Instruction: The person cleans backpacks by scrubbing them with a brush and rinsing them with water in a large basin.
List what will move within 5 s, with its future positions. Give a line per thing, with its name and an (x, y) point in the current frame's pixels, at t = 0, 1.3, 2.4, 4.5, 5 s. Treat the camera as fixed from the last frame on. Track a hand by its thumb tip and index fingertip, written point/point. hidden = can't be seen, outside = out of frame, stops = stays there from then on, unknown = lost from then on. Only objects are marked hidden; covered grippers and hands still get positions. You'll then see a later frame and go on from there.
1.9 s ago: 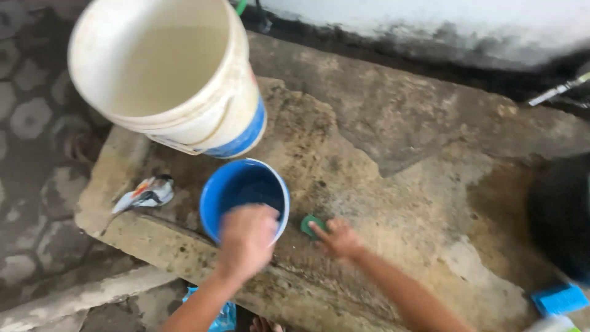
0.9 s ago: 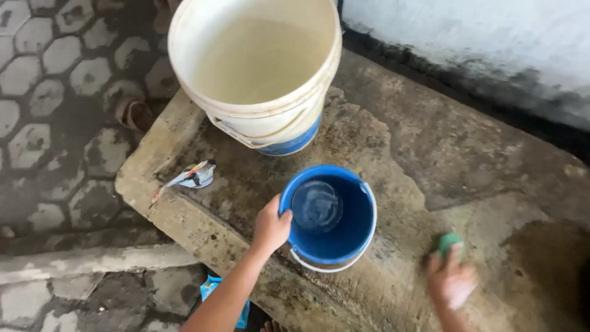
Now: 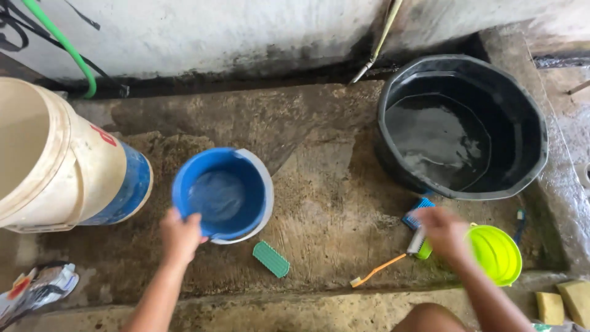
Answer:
small blue bucket: (222, 195) (464, 140) (363, 200) (444, 129) (406, 138)
left hand: (198, 213)/(194, 210) (234, 218)/(210, 217) (306, 261)/(290, 233) (264, 257)/(237, 222) (267, 255)/(238, 220)
right hand: (425, 216)/(426, 212) (479, 140)/(476, 127) (382, 194)/(364, 177) (447, 149)/(451, 142) unknown

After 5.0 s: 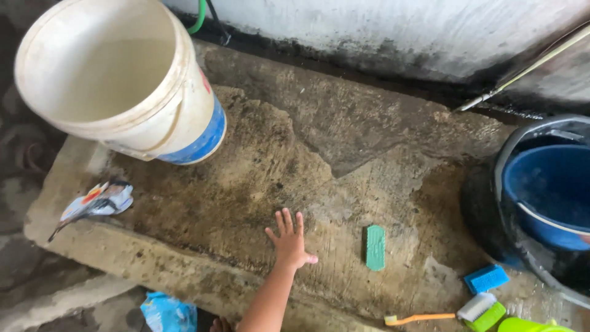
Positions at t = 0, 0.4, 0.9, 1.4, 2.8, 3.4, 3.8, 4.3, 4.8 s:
small blue bucket: (500, 192) (457, 189) (397, 184) (424, 188) stops
teal green scrub brush: (374, 247) (374, 247) (374, 247) (370, 241) (315, 64) (312, 83) (325, 129) (379, 222) (429, 259)
left hand: (317, 259)/(298, 212) (325, 242)/(301, 211) (287, 226)/(275, 201) (255, 182)/(238, 172) (257, 184)/(239, 172) (256, 182)/(238, 171) (254, 182)/(237, 171) (255, 180)/(238, 170) (308, 227)/(297, 210)

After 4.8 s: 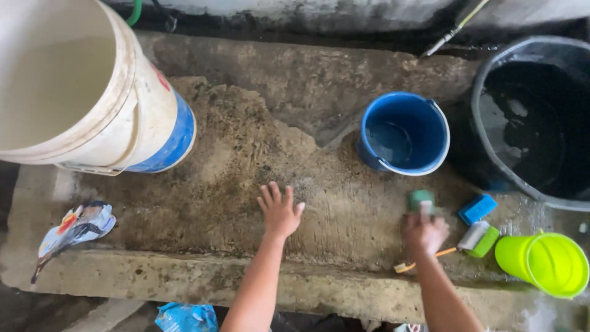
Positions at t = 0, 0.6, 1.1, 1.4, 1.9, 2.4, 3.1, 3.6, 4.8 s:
small blue bucket: (404, 134) (399, 138) (375, 158) (352, 181) (361, 202) (367, 210) (329, 200) (203, 174) (179, 176)
teal green scrub brush: (421, 204) (381, 248) (357, 248) (416, 248) (386, 255) (328, 267) (292, 249) (288, 214) (384, 164)
left hand: (301, 202)/(287, 188) (384, 163)/(369, 161) (355, 176)/(344, 170) (320, 179)/(321, 166) (330, 204)/(343, 196) (342, 210)/(349, 218) (297, 207)/(302, 218) (186, 208)/(188, 217) (169, 210)/(173, 223)
right hand: (402, 220)/(414, 213) (376, 260)/(390, 248) (355, 262)/(369, 243) (409, 262)/(415, 239) (387, 265)/(378, 246) (338, 273)/(330, 257) (307, 255)/(302, 239) (296, 234)/(299, 227) (377, 174)/(389, 172)

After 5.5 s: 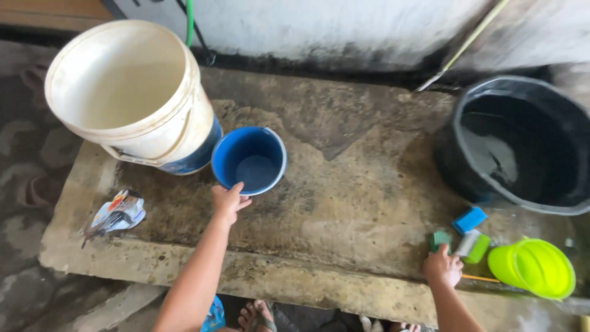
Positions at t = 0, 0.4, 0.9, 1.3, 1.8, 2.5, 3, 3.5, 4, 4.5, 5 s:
small blue bucket: (249, 161) (289, 172) (379, 231) (448, 250) (432, 243) stops
teal green scrub brush: (441, 243) (450, 261) hidden hidden hidden hidden hidden hidden hidden hidden hidden
left hand: (241, 182)/(238, 186) (277, 196)/(266, 190) (310, 245)/(301, 235) (229, 205)/(226, 189) (233, 218)/(229, 206) (203, 272)/(207, 261) (45, 235)/(71, 232) outside outside outside outside
right hand: (432, 253)/(444, 249) (392, 230)/(395, 229) (413, 225)/(412, 210) (468, 227)/(470, 209) (403, 190)/(402, 177) (270, 192)/(276, 186) outside outside outside outside outside

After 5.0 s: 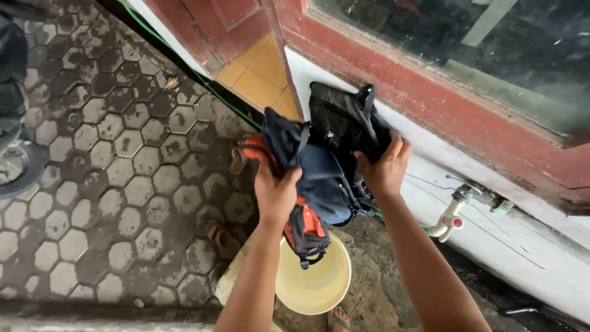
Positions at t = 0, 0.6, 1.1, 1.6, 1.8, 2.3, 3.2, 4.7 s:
orange and black backpack: (295, 210) (242, 265) outside outside outside outside (373, 311) (373, 311)
navy blue backpack: (312, 175) (260, 221) (252, 305) outside outside outside (377, 318) (377, 318)
black and grey backpack: (348, 134) (329, 126) (322, 260) outside outside outside outside outside
left hand: (296, 169)/(284, 160) (222, 254)/(205, 229) outside outside outside outside outside outside
right hand: (358, 155)/(394, 134) (349, 147)/(367, 148) (343, 323)/(358, 326) outside outside outside outside outside

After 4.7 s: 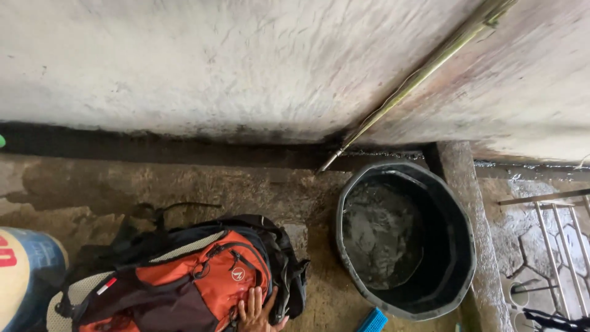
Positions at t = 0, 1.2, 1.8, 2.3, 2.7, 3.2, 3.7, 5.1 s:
orange and black backpack: (180, 290) (180, 290) (183, 314) (347, 330) (416, 278) (396, 281) (395, 243) (386, 264)
left hand: (289, 315)/(276, 287) outside/(249, 325) outside outside outside/(160, 327) outside outside outside
right hand: (556, 120)/(558, 109) (330, 309)/(336, 293) outside/(205, 327) outside (443, 260)/(441, 279) (349, 294)/(353, 268) (443, 219)/(457, 211) (329, 321)/(332, 300)

